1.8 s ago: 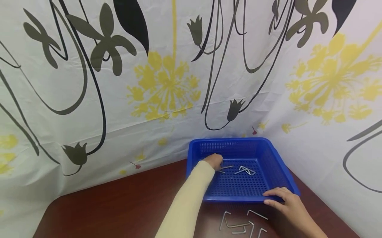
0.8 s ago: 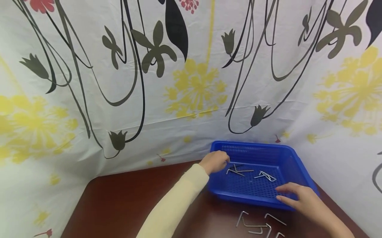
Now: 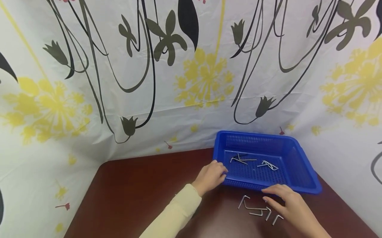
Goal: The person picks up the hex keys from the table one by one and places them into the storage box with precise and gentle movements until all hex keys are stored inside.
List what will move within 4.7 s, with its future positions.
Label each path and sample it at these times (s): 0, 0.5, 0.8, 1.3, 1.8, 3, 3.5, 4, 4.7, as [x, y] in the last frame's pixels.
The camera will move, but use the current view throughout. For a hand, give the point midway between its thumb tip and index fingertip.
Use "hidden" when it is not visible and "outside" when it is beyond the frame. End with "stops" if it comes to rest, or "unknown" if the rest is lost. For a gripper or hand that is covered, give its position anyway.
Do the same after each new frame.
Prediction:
small silver hex key: [257, 214] [257, 214] [257, 214] [254, 215] [252, 213] [258, 175] [258, 162] [260, 154] [259, 145]
right hand: [266, 196] [260, 208] [258, 215] [257, 215] [258, 215] [264, 176] [265, 164] [265, 156] [265, 147]

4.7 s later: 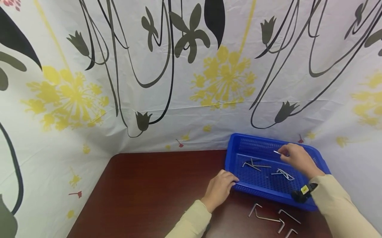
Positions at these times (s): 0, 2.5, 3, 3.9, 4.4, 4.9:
small silver hex key: [278, 153] [285, 171] stops
left hand: [240, 181] [240, 180] [240, 181] [254, 201] [255, 213] [255, 211]
right hand: [284, 155] [289, 166] [290, 158] [285, 161] [293, 180] [295, 197]

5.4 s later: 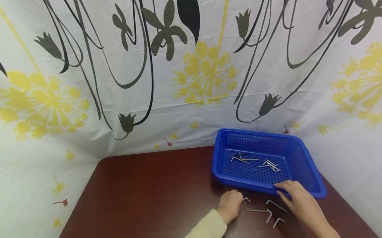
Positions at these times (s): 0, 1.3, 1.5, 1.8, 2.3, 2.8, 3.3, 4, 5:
silver hex key: [245, 200] [250, 191] [249, 185] [247, 176] [244, 164] [245, 154] [252, 144] [260, 141] [255, 152]
left hand: [242, 203] [246, 192] [245, 187] [243, 178] [240, 165] [242, 154] [250, 145] [259, 141] unknown

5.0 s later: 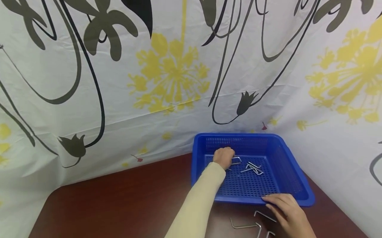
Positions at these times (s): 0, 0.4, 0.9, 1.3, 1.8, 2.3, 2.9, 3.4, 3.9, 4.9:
silver hex key: [236, 157] [235, 162] [234, 163] [230, 165] stops
right hand: [269, 203] [268, 202] [269, 202] [266, 203] [267, 206] [267, 214] [252, 228] [244, 230] [244, 232] [244, 235]

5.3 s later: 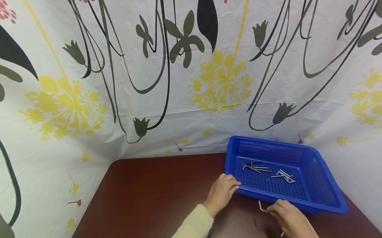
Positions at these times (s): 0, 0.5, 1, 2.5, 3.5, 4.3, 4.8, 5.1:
long brassy hex key: [264, 211] [272, 195] [272, 182] [269, 155] [272, 162] [273, 168] stops
right hand: [273, 213] [280, 197] [280, 184] [275, 158] [279, 164] [279, 170] stops

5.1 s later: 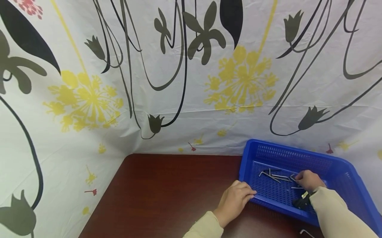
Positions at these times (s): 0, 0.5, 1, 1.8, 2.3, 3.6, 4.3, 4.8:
left hand: [260, 194] [259, 194] [259, 194] [280, 215] [294, 235] outside outside outside
right hand: [301, 181] [300, 175] [303, 169] [305, 184] [308, 202] [319, 219] [323, 222] [323, 222]

